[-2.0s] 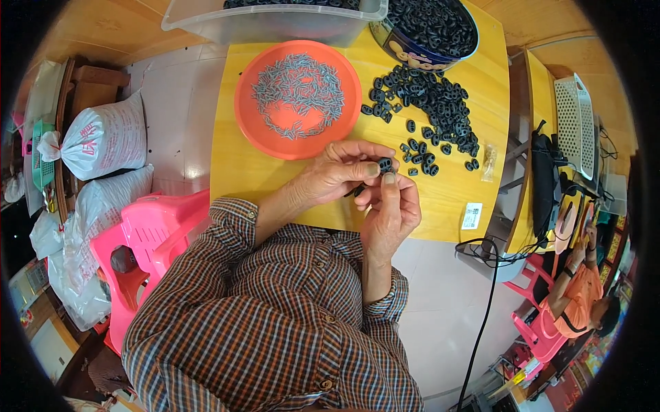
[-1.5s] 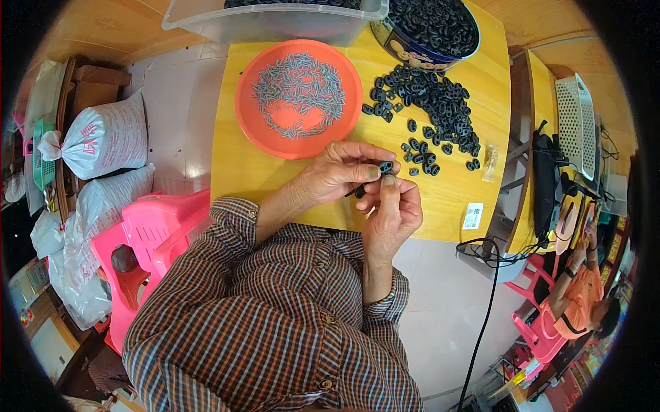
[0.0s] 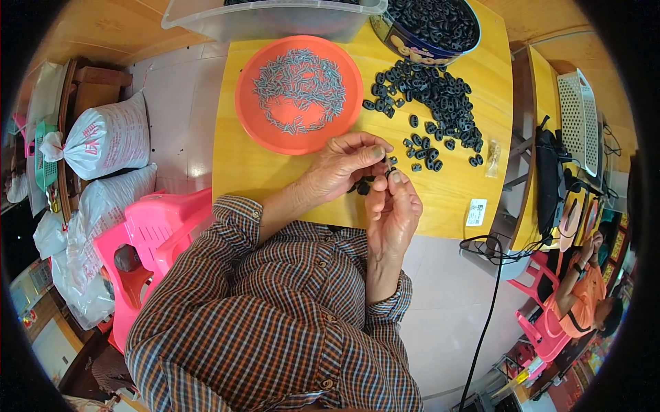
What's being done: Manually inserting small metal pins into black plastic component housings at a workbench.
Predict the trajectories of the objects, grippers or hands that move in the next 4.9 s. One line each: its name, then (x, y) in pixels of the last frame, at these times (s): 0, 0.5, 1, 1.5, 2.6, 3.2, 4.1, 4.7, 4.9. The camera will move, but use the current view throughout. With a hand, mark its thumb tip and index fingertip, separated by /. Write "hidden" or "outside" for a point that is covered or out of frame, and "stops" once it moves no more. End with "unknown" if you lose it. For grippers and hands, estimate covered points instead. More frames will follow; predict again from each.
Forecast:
left hand: (376, 150)/(385, 148) (377, 151)/(387, 147) (384, 166)/(398, 149) (382, 171)/(398, 155) (379, 163)/(390, 161) (374, 160)/(390, 143) (380, 170)/(394, 153) (375, 165)/(391, 154) (376, 166)/(391, 155)

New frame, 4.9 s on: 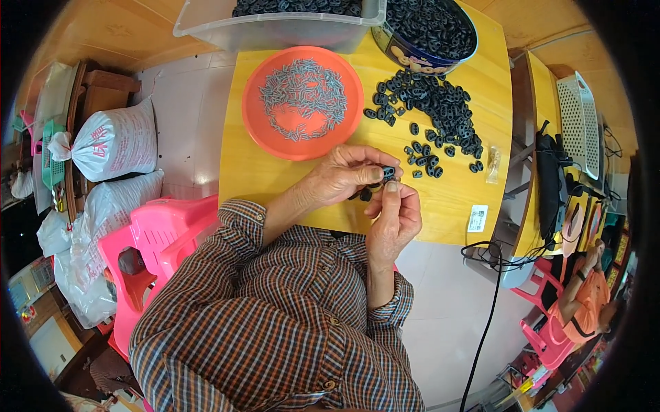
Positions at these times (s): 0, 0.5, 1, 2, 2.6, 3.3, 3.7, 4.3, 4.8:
black oval plastic housing: (389, 172) (389, 172) (388, 172) (389, 172) (388, 174) (383, 159) hidden hidden hidden
left hand: (377, 172)/(392, 162) (377, 172)/(392, 162) (377, 173)/(393, 163) (377, 172)/(393, 162) (378, 176)/(393, 164) (373, 156)/(387, 152) (382, 170)/(388, 173) stops

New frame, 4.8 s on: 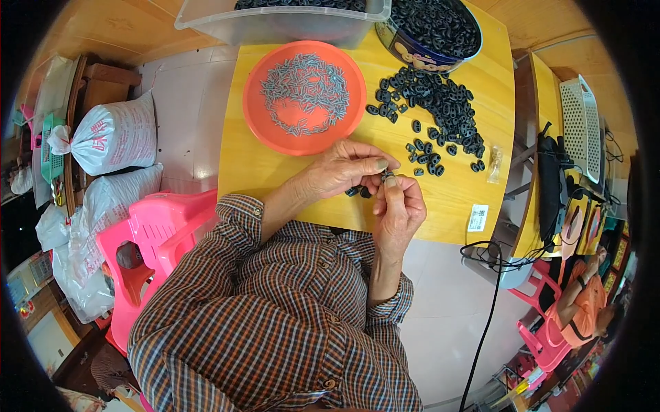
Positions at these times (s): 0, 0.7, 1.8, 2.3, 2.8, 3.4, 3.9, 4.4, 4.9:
black oval plastic housing: hidden (390, 162) (390, 172) (393, 171) (394, 169) (391, 172) (390, 174) (355, 166) (343, 167)
small black plastic insert: (388, 175) (393, 177) hidden hidden hidden hidden hidden (369, 173) (360, 172)
left hand: (380, 163)/(393, 167) (378, 163)/(394, 148) (383, 179)/(396, 165) (385, 172)/(399, 163) (384, 167)/(399, 160) (383, 171)/(397, 164) (382, 172)/(396, 164) (355, 170)/(366, 143) (346, 173)/(358, 155)
right hand: (395, 178)/(388, 183) (398, 181)/(393, 191) (395, 183)/(391, 193) (399, 181)/(392, 191) (400, 180)/(392, 191) (401, 181)/(393, 193) (398, 183)/(393, 195) (375, 180)/(368, 182) (368, 177)/(361, 186)

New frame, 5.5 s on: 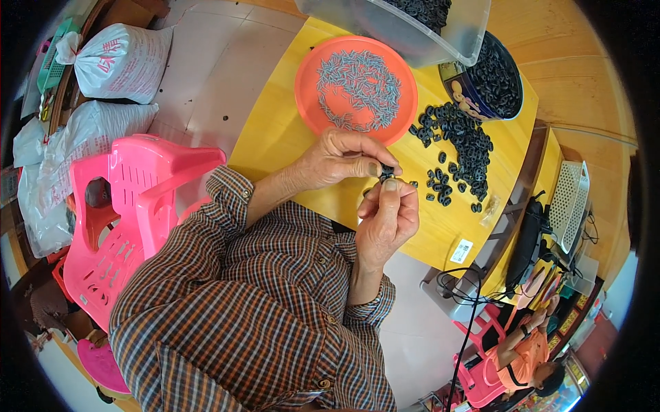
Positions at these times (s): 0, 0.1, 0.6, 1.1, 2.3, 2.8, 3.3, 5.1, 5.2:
black oval plastic housing: (387, 170) (384, 167) (383, 159) (328, 131) (290, 126) stops
small black plastic insert: (387, 178) (384, 175) (384, 171) (355, 169) (417, 183) (408, 190) (384, 197) (393, 178) (392, 178)
left hand: (378, 172)/(390, 165) (376, 167)/(387, 162) (374, 154)/(387, 153) (331, 141)/(341, 129) (278, 115)/(280, 105) (355, 174)/(366, 167) (377, 194)/(380, 193) (352, 114)/(349, 109) (351, 113)/(351, 108)
right hand: (395, 183)/(387, 192) (393, 181)/(384, 189) (392, 177)/(383, 183) (361, 173)/(359, 177) (419, 187)/(426, 186) (412, 194)/(410, 196) (389, 203)/(390, 199) (394, 184)/(392, 185) (394, 184)/(392, 185)

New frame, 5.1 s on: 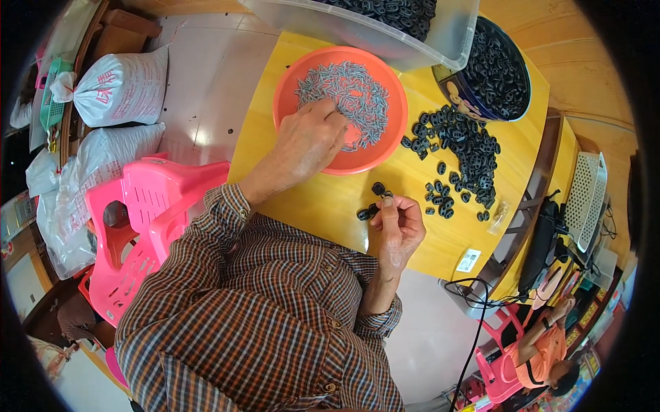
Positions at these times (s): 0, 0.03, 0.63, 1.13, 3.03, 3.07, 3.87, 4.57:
small black plastic insert: (388, 195) (388, 195) (387, 194) (387, 193) (390, 189) (390, 189) (388, 189) (372, 160)
left hand: (340, 131)/(336, 127) (339, 131)/(337, 126) (350, 139)/(355, 133) (349, 143)/(348, 135) (329, 161)/(336, 154) (330, 162)/(337, 154) (342, 172)/(342, 167) (353, 157)/(354, 153)
right hand: (389, 201)/(388, 201) (389, 201)/(388, 201) (389, 200)/(388, 200) (389, 199)/(387, 199) (393, 194)/(392, 196) (394, 193)/(392, 196) (391, 194)/(389, 195) (376, 167)/(375, 164)

